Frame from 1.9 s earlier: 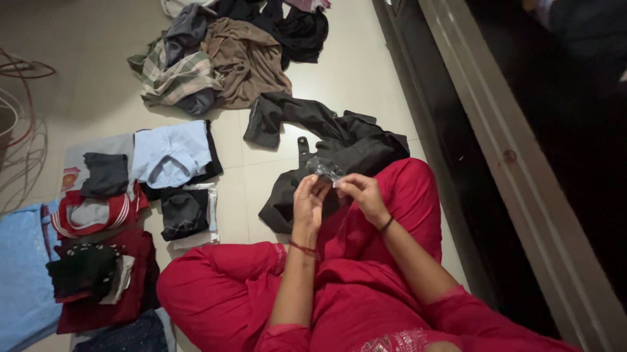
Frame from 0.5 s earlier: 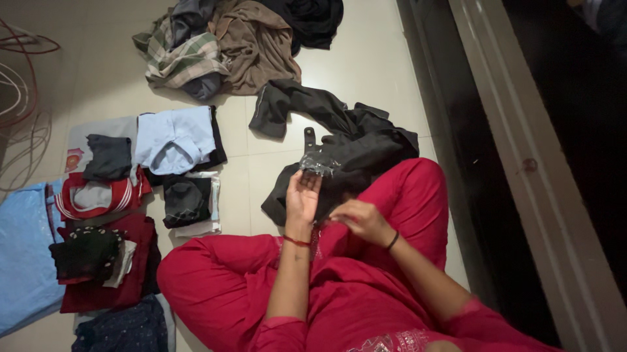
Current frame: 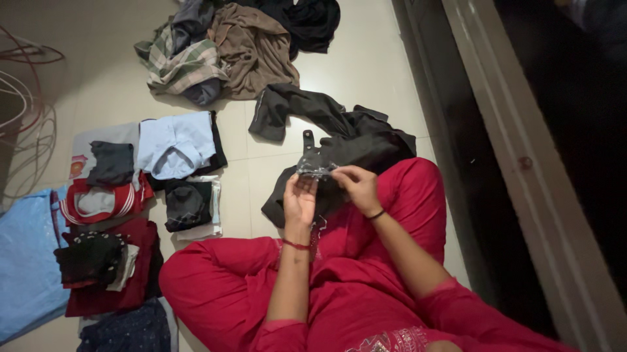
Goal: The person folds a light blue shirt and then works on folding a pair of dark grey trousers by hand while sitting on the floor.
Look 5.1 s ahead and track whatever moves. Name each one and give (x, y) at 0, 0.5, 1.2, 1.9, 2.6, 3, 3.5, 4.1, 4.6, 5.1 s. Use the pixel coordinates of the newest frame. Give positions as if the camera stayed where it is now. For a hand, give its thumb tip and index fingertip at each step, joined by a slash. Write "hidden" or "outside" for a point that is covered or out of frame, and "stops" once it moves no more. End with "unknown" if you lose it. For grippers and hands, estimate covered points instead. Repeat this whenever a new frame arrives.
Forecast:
dark grey garment: (343, 152) (344, 153) (341, 149) (342, 151) (336, 152) (338, 156) (338, 153) (336, 156) (331, 158) (330, 149)
left hand: (296, 176)/(301, 173) (296, 175)/(301, 171) (284, 176)/(288, 172) (292, 176)/(293, 174) (326, 185)/(318, 180) (329, 191)/(328, 191) (327, 176)/(319, 172) (314, 196)/(312, 194) (312, 228)/(309, 226) (307, 213)/(311, 206)
right hand: (336, 175)/(336, 169) (353, 187)/(351, 190) (314, 185)/(319, 172) (318, 174)/(321, 164) (346, 152)/(341, 153) (363, 146)/(358, 144) (359, 145)/(352, 142) (361, 145)/(356, 142) (362, 144)/(356, 141) (362, 124)/(356, 121)

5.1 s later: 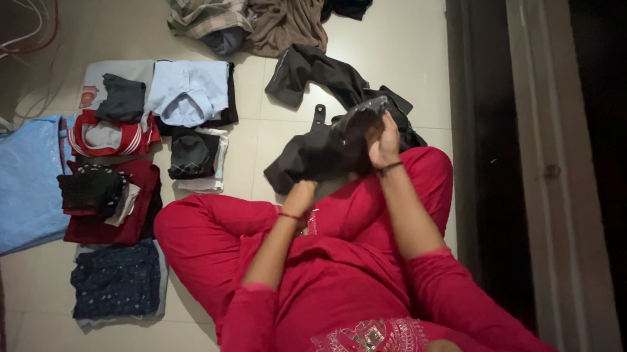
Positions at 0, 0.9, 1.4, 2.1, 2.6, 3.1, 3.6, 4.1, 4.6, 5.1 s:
dark grey garment: (345, 132) (351, 122) (350, 123) (345, 124) (346, 121) (343, 126) (350, 123) (351, 121) (352, 123) (348, 127)
left hand: (310, 193)/(315, 187) (332, 146)/(333, 144) (331, 153)/(328, 143) (323, 155)/(323, 153) (335, 130)/(333, 122) (323, 129)/(330, 131) (340, 140)/(332, 127) (330, 134)/(326, 131) (317, 133)/(318, 133) (313, 138)/(319, 137)
right hand: (383, 111)/(378, 107) (378, 114)/(371, 111) (366, 125)/(360, 122) (362, 116)/(368, 115) (349, 127)/(350, 125) (346, 129)/(347, 127) (352, 125)/(352, 124) (346, 130)/(346, 129) (347, 128)/(345, 129) (351, 126)/(347, 125)

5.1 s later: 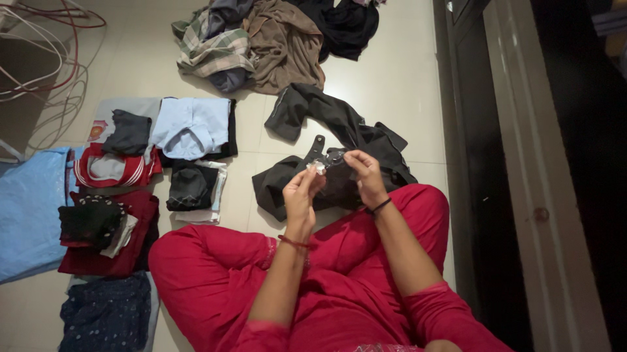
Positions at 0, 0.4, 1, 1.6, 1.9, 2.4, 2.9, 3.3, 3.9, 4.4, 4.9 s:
left hand: (311, 169)/(317, 168) (322, 190)/(322, 187) (320, 174)/(313, 167) (291, 162)/(304, 165) (311, 171)/(323, 173) (304, 160)/(316, 165) (306, 168)/(316, 173) (303, 170)/(313, 174) (302, 173)/(311, 178) (275, 178)/(275, 175) (304, 190)/(298, 194)
right hand: (348, 158)/(345, 157) (347, 157)/(344, 156) (336, 164)/(332, 164) (328, 166)/(329, 174) (311, 169)/(316, 175) (313, 171)/(317, 176) (311, 163)/(315, 173) (301, 189)/(305, 191) (302, 178)/(307, 181) (326, 144)/(327, 163) (327, 147)/(325, 163)

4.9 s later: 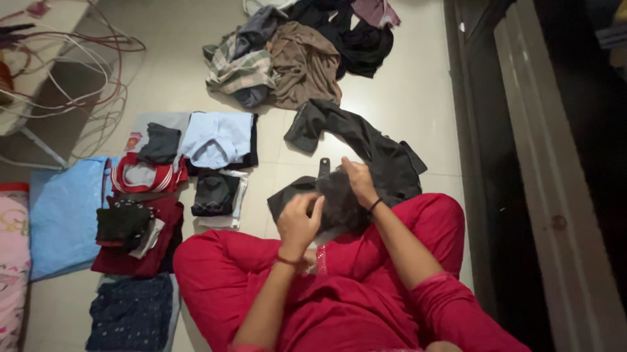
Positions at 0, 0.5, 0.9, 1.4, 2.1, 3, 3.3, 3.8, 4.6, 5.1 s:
dark grey garment: (358, 171) (354, 174) (352, 173) (348, 178) (352, 178) (348, 181) (347, 179) (345, 178) stops
left hand: (325, 199)/(318, 203) (320, 190)/(315, 189) (304, 188)/(305, 192) (291, 202)/(293, 206) (290, 208)/(291, 205) (290, 208)/(291, 206) (289, 209)/(290, 206) (290, 210)/(292, 205) (293, 212)/(292, 206) (281, 214)/(278, 217)
right hand: (345, 159)/(343, 174) (355, 189)/(361, 174) (335, 217)/(342, 201) (320, 224)/(324, 217) (321, 209)/(321, 199) (322, 221)/(324, 219) (308, 219)/(311, 214) (296, 223)/(299, 212) (300, 214)/(303, 204) (310, 209)/(312, 204)

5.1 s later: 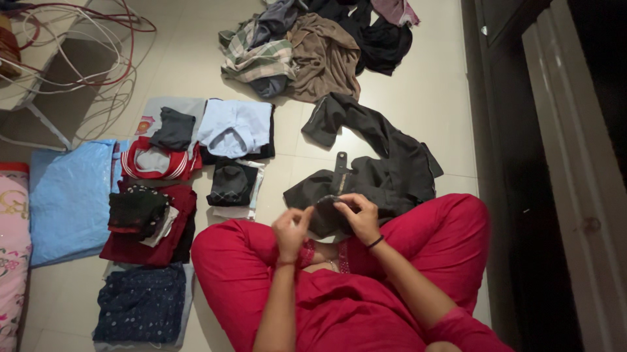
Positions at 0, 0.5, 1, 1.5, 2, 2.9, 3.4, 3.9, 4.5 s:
left hand: (308, 207)/(304, 211) (319, 213)/(322, 211) (325, 218)/(326, 219) (324, 218)/(324, 220) (318, 214)/(307, 209) (312, 210)/(312, 209) (306, 211)/(306, 210) (308, 209)/(307, 205) (325, 209)/(329, 209)
right hand: (338, 204)/(340, 199) (331, 215)/(331, 209) (336, 211)/(335, 209) (333, 219)/(335, 214) (347, 205)/(344, 205) (348, 232)/(357, 217) (349, 215)/(353, 196) (367, 182)/(365, 176) (353, 198)/(357, 189)

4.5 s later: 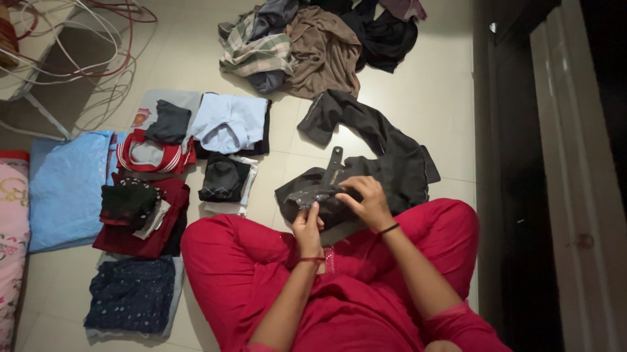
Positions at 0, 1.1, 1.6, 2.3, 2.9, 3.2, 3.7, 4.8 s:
left hand: (315, 205)/(318, 206) (315, 209)/(316, 199) (313, 211)/(315, 209) (310, 213)/(310, 200) stops
right hand: (340, 196)/(344, 187) (331, 198)/(333, 194) (319, 226)/(325, 224) (349, 190)/(346, 193) (346, 193)/(347, 188) (348, 199)/(344, 194) (350, 198)/(351, 195) (355, 192)/(353, 193)

